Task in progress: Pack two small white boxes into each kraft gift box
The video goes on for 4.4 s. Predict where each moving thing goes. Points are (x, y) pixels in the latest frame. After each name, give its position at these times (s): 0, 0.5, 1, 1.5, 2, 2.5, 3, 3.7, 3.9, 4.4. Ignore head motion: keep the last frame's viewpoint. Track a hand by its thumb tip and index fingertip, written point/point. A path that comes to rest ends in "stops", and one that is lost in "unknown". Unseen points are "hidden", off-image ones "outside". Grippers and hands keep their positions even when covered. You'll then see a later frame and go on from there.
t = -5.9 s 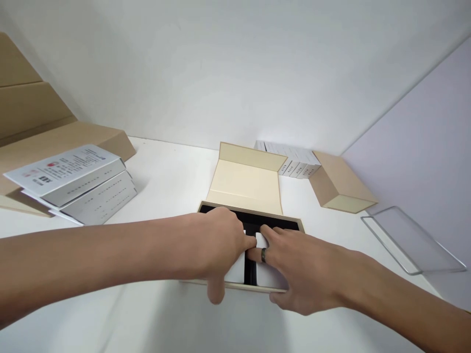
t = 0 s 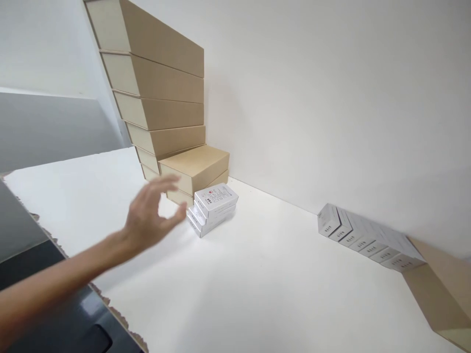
stack of small white boxes: (213, 208) (218, 207) (241, 208) stops
small white box: (340, 226) (340, 226) (340, 226) (340, 226) (344, 219) (341, 219) (341, 218) (339, 217) (339, 216) (333, 218)
small white box: (352, 231) (352, 231) (352, 231) (352, 231) (357, 222) (354, 223) (355, 222) (350, 220) (349, 219) (344, 220)
small white box: (364, 236) (364, 236) (364, 236) (364, 236) (369, 227) (367, 226) (367, 224) (361, 223) (360, 222) (355, 222)
left hand: (186, 200)/(178, 185) (208, 233)/(193, 212) (244, 284)/(250, 293) (275, 300)/(287, 292) (271, 304)/(284, 288) (272, 304)/(285, 287) (268, 301)/(283, 285) stops

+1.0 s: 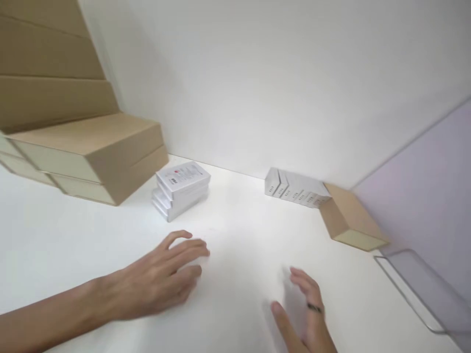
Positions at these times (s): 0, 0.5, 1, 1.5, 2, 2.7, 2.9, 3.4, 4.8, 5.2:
small white box: (272, 181) (272, 181) (273, 180) (272, 180) (272, 179) (272, 178) (272, 177) (267, 180) (272, 248) (271, 288)
small white box: (282, 184) (282, 184) (283, 180) (281, 181) (281, 180) (279, 179) (279, 179) (275, 181) (279, 236) (272, 262)
small white box: (291, 187) (291, 187) (291, 181) (289, 182) (290, 180) (286, 180) (285, 179) (281, 181) (283, 224) (274, 244)
small white box: (299, 190) (299, 190) (298, 182) (297, 182) (297, 180) (292, 180) (292, 179) (288, 181) (286, 213) (276, 230)
left hand: (188, 267)/(193, 274) (223, 269)/(233, 258) (221, 273)/(231, 254) (221, 273)/(232, 253) (219, 271)/(230, 252) (221, 269)/(231, 253) (220, 269)/(230, 252) (220, 269)/(231, 253) (222, 273)/(231, 250) (242, 305)/(258, 217)
right hand: (279, 282)/(289, 265) (282, 187)/(297, 185) (284, 185)/(303, 184) (284, 184)/(303, 184) (282, 185)/(300, 182) (275, 184)/(294, 181) (275, 184)/(294, 181) (272, 185)/(288, 179) (277, 258)/(299, 223) (273, 320)/(289, 243)

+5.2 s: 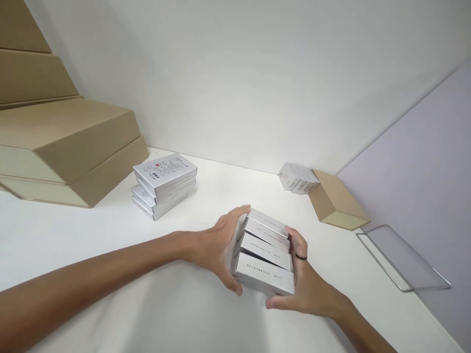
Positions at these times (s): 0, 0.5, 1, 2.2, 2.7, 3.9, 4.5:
small white box: (265, 276) (263, 275) (259, 278) (259, 286) (274, 336) (317, 323) (322, 309)
small white box: (265, 251) (265, 254) (263, 256) (253, 259) (259, 292) (316, 290) (319, 277)
small white box: (266, 233) (266, 237) (263, 238) (254, 242) (253, 246) (249, 241) (246, 245)
small white box: (268, 220) (267, 224) (264, 224) (259, 225) (259, 225) (251, 268) (246, 272)
left hand: (237, 295)/(249, 207) (245, 293)/(260, 223) (235, 297)/(257, 227) (230, 311)/(251, 225) (219, 325)/(246, 220) (225, 250)/(248, 262) (231, 295)/(242, 252)
right hand: (267, 304)/(280, 229) (263, 303)/(275, 231) (260, 294)/(277, 230) (257, 289)/(271, 261) (280, 334)/(275, 284) (320, 330)/(323, 287) (323, 309)/(334, 285)

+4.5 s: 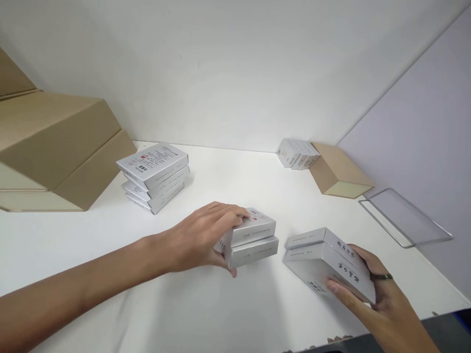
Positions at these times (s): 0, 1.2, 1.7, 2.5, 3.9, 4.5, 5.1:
small white box: (327, 274) (335, 264) (330, 262) (332, 266) (333, 238) (267, 220) (273, 215)
small white box: (324, 246) (342, 237) (338, 233) (337, 235) (323, 248) (268, 206) (276, 204)
small white box: (249, 227) (283, 311) (283, 311) (283, 311) (261, 251) (266, 242) (277, 237)
small white box: (252, 251) (266, 277) (299, 310) (259, 232) (258, 234) (267, 270) (287, 261)
left hand: (239, 273)/(245, 233) (261, 296)/(241, 273) (281, 350)/(273, 298) (252, 244)/(234, 240) (240, 249)/(256, 225) (226, 249)/(259, 242) (240, 248)/(275, 248)
right hand: (329, 274)/(338, 251) (340, 262)/(357, 252) (332, 264)/(354, 252) (340, 262)/(354, 255) (341, 229)/(362, 224) (264, 219)/(265, 195) (282, 279)/(296, 213)

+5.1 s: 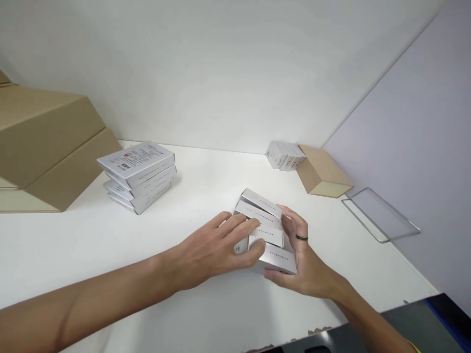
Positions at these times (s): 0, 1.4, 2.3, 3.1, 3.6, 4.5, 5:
small white box: (258, 213) (259, 222) (233, 242) (225, 170) (196, 167) stops
small white box: (261, 202) (260, 207) (227, 257) (225, 178) (197, 175) stops
small white box: (261, 233) (259, 239) (237, 232) (225, 161) (195, 156) stops
small white box: (270, 257) (259, 260) (247, 222) (223, 151) (190, 141) (194, 141) (220, 129)
left hand: (226, 247)/(258, 245) (242, 277)/(255, 214) (214, 271)/(218, 187) (174, 304)/(177, 253) (174, 315)/(175, 279) (200, 266)/(209, 248) (206, 269)/(209, 252)
right hand: (266, 275)/(280, 210) (257, 279)/(270, 213) (243, 260)/(254, 195) (215, 167)/(217, 140) (202, 179)/(190, 150) (192, 155)/(221, 137) (219, 143)/(229, 113)

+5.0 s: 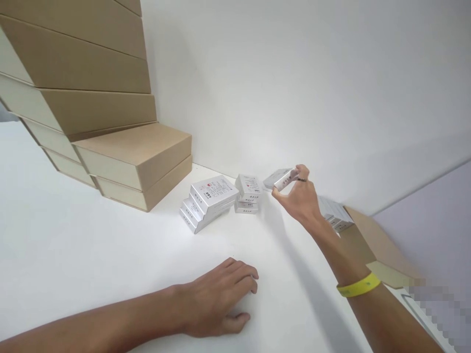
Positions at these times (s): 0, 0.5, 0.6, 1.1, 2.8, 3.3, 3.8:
small white box: (280, 178) (261, 176) (263, 178) (279, 197) (253, 179) stops
small white box: hidden hidden hidden hidden (295, 211) (295, 211) (284, 208)
left hand: (244, 318)/(253, 300) (245, 318)/(252, 298) (244, 318)/(252, 297) (246, 242)/(251, 226) (226, 320)/(245, 292) (243, 304)/(257, 283) (300, 211)/(295, 202)
right hand: (275, 189)/(291, 167) (279, 183)/(265, 169) (281, 183)/(273, 168) (271, 215)/(296, 197) (368, 255)/(397, 258) unknown

